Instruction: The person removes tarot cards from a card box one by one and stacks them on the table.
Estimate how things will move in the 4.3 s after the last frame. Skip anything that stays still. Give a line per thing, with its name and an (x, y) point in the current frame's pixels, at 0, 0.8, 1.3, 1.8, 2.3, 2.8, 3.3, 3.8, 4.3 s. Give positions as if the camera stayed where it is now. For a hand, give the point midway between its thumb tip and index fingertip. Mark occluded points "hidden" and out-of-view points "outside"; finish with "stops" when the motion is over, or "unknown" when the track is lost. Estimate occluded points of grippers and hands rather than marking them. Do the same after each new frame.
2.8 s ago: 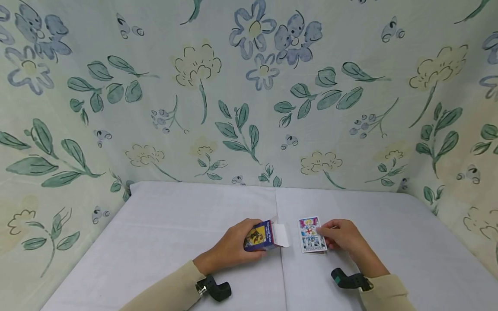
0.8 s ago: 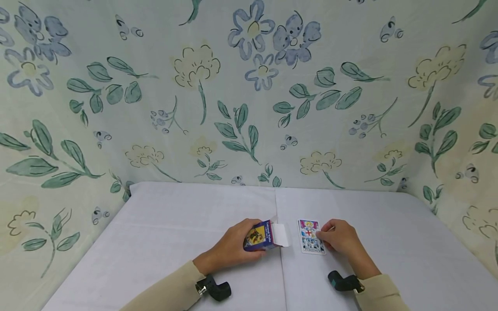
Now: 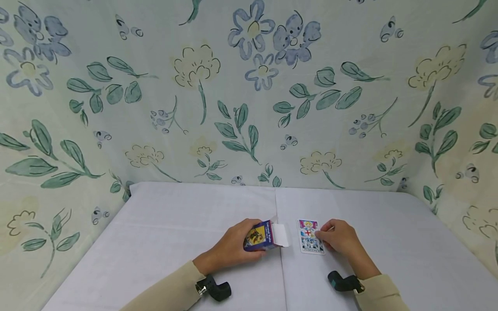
right hand: (325, 235) (324, 233) (315, 228) (305, 225) (294, 233) (289, 237) (283, 239) (282, 241) (287, 238)

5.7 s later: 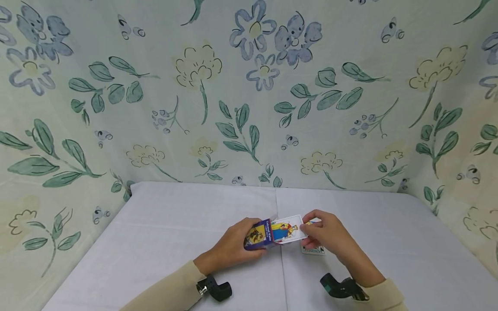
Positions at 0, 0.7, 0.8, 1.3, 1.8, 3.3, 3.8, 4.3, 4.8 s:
tarot card with blue-robed woman and lion: (285, 230) (295, 225) (297, 224) (306, 217) (312, 222) (316, 226) (314, 231) stops
right hand: (305, 225) (319, 220) (321, 219) (326, 217) (329, 212) (329, 223) (326, 228) (324, 231) (325, 234)

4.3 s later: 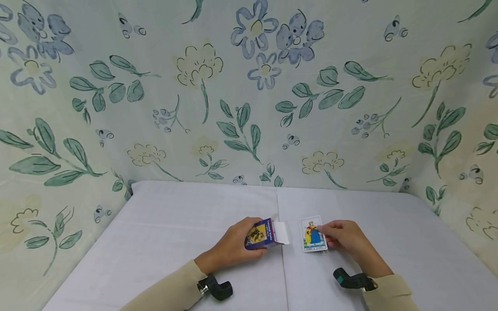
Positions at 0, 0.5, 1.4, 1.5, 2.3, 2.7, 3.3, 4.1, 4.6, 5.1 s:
right hand: (325, 231) (326, 234) (328, 238) (327, 238) (323, 229) (309, 221) (291, 223) (283, 233) (282, 234) (288, 232)

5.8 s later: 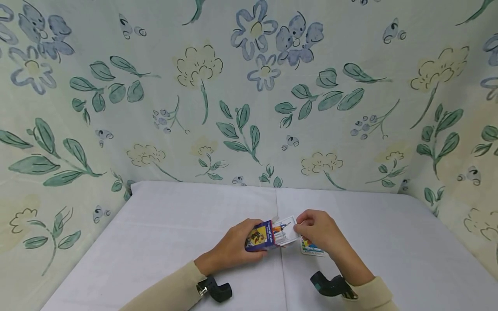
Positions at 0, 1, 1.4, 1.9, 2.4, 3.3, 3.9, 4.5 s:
tarot card with magician and red table: (285, 231) (293, 227) (298, 224) (304, 223) (310, 220) (317, 218) stops
right hand: (300, 226) (312, 218) (318, 215) (324, 211) (330, 209) (331, 211) (332, 210) (332, 218)

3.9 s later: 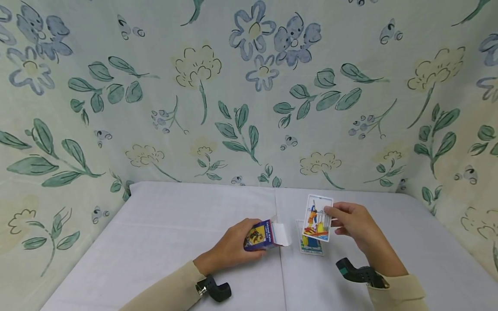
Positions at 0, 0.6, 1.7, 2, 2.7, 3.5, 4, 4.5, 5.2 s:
tarot card with magician and red table: (318, 218) (316, 219) (311, 231) (311, 233) stops
right hand: (330, 210) (330, 217) (324, 227) (322, 229) (323, 231) (324, 234) (324, 234) (324, 234) (312, 223)

